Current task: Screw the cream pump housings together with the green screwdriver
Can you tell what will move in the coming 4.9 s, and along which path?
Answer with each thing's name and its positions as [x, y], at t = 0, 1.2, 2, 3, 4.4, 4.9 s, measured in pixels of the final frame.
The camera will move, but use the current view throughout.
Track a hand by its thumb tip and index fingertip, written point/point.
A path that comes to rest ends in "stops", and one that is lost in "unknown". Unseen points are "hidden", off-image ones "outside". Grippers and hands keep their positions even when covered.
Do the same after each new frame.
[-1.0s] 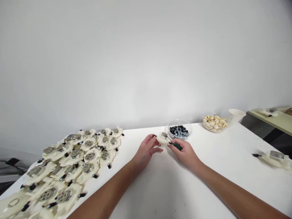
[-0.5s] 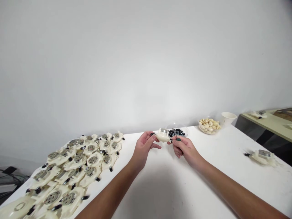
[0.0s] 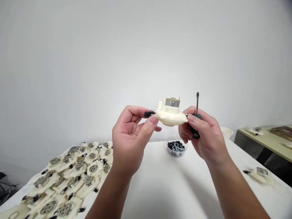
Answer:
cream pump housing with motor: [171, 114] [175, 124] [172, 120] [153, 122] [152, 132] [155, 130]
green-handled screwdriver: [196, 120] hidden [173, 137] [179, 119] [181, 130] [186, 127]
left hand: [155, 117]/[150, 114] [182, 142]/[186, 142] [168, 128]/[168, 120] [148, 116]/[151, 112] [148, 118]/[155, 120] [152, 115]/[154, 116]

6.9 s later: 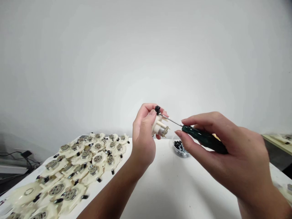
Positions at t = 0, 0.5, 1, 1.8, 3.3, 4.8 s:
cream pump housing with motor: [159, 126] [157, 132] [160, 130] [160, 126] [167, 129] [161, 134]
green-handled screwdriver: [195, 133] [192, 134] [178, 135] [189, 130] [204, 129] [198, 132]
left hand: [155, 111]/[163, 113] [142, 104]/[162, 113] [149, 105]/[160, 108] [175, 124]/[172, 111] [186, 137]/[180, 119] [170, 152]/[177, 121]
right hand: [186, 133]/[187, 131] [184, 137]/[188, 136] [175, 141]/[176, 145] [170, 132]/[172, 129] [194, 130]/[198, 130] [184, 133]/[190, 137]

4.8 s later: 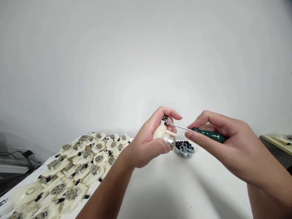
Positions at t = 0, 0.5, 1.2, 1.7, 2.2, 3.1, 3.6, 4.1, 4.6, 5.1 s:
cream pump housing with motor: [163, 134] [161, 128] [172, 121] [168, 122] [163, 120] [165, 123] [165, 122] [167, 124] [167, 128] [167, 130]
green-handled screwdriver: [200, 133] [190, 125] [199, 142] [196, 138] [216, 123] [216, 124] [213, 127] [211, 127] [207, 128] [206, 126]
left hand: [172, 152]/[179, 121] [170, 138]/[165, 99] [190, 145]/[173, 100] [186, 137]/[173, 96] [174, 135]/[171, 99] [174, 138]/[177, 101] [173, 129]/[174, 100] [180, 132]/[176, 104] [181, 138]/[179, 112] [183, 143]/[181, 118]
right hand: [187, 133]/[192, 137] [185, 128]/[196, 142] [182, 135]/[186, 122] [180, 136]/[187, 125] [204, 126]/[200, 124] [206, 127]/[206, 119] [203, 127]/[203, 124] [198, 127]/[201, 124] [196, 131]/[200, 130] [193, 128]/[197, 128]

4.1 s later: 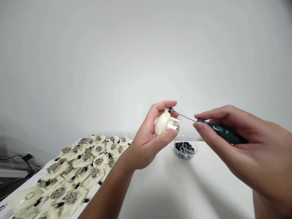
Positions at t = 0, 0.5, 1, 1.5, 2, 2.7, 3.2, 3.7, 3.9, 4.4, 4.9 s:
cream pump housing with motor: [166, 124] [166, 128] [166, 131] [164, 131] [167, 125] [165, 127] [167, 133] [163, 129] [162, 127] [168, 128] [166, 130]
green-handled screwdriver: [210, 127] [207, 128] [205, 126] [203, 125] [207, 125] [204, 126] [198, 132] [191, 130] [193, 125] [192, 125] [196, 125]
left hand: [179, 132]/[175, 104] [180, 138]/[178, 113] [182, 143]/[180, 118] [181, 146]/[178, 109] [178, 140]/[173, 98] [165, 116]/[176, 117] [180, 140]/[176, 131] [175, 135]/[169, 119] [174, 137]/[167, 117] [188, 143]/[178, 120] [186, 140]/[181, 125]
right hand: [197, 127]/[200, 124] [195, 131]/[200, 130] [192, 128]/[196, 128] [191, 125]/[195, 129] [191, 126]/[197, 127] [196, 131]/[191, 126] [189, 139]/[182, 131] [182, 136]/[199, 145] [182, 133]/[194, 143] [183, 129]/[180, 129] [182, 129]/[183, 128]

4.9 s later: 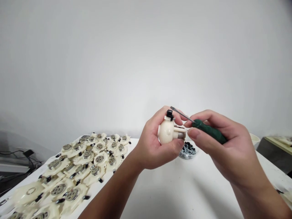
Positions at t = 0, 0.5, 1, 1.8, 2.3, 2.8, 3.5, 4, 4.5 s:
cream pump housing with motor: [170, 130] [166, 131] [166, 130] [161, 133] [159, 131] [157, 130] [165, 162] [160, 177] [160, 178]
green-handled screwdriver: [200, 126] [208, 132] [208, 136] [199, 137] [193, 134] [190, 133] [185, 163] [179, 180] [180, 182]
left hand: [190, 141]/[185, 126] [175, 126]/[177, 128] [183, 137]/[176, 129] [172, 144]/[166, 136] [168, 141]/[163, 136] [165, 136]/[162, 133] [167, 164]/[171, 157] [162, 163]/[166, 174] [164, 163]/[164, 168]
right hand: [186, 130]/[187, 128] [194, 135]/[195, 135] [193, 140]/[197, 142] [187, 145]/[212, 157] [181, 139]/[205, 152] [178, 134]/[201, 148] [179, 163]/[190, 174] [173, 179]/[181, 189] [175, 182]/[183, 191]

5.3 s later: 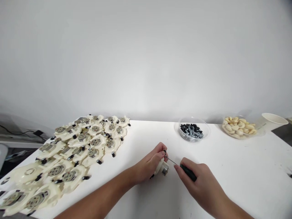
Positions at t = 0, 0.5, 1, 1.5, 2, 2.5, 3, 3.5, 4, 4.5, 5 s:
cream pump housing with motor: [162, 167] [162, 168] [162, 167] [162, 170] [164, 172] [164, 173] [163, 170] [165, 174] [166, 172] [164, 162] [169, 166]
green-handled screwdriver: [183, 168] [183, 168] [183, 167] [182, 171] [182, 171] [182, 174] [184, 168] [185, 172] [182, 169] [188, 159] [185, 163]
left hand: [166, 151]/[166, 157] [166, 152]/[167, 159] [165, 151]/[166, 157] [166, 153]/[167, 162] [166, 158]/[169, 164] [167, 159]/[169, 166] [164, 152]/[167, 160] [167, 157]/[170, 165] [167, 156]/[170, 163] [164, 152]/[164, 152] [168, 155]/[169, 151]
right hand: [175, 167]/[189, 178] [175, 164]/[188, 178] [176, 168]/[183, 173] [178, 170]/[180, 178] [173, 167]/[182, 176] [178, 169]/[183, 176] [177, 168]/[182, 171] [177, 169]/[183, 180] [175, 162]/[185, 173] [176, 161]/[187, 165] [172, 164]/[179, 171]

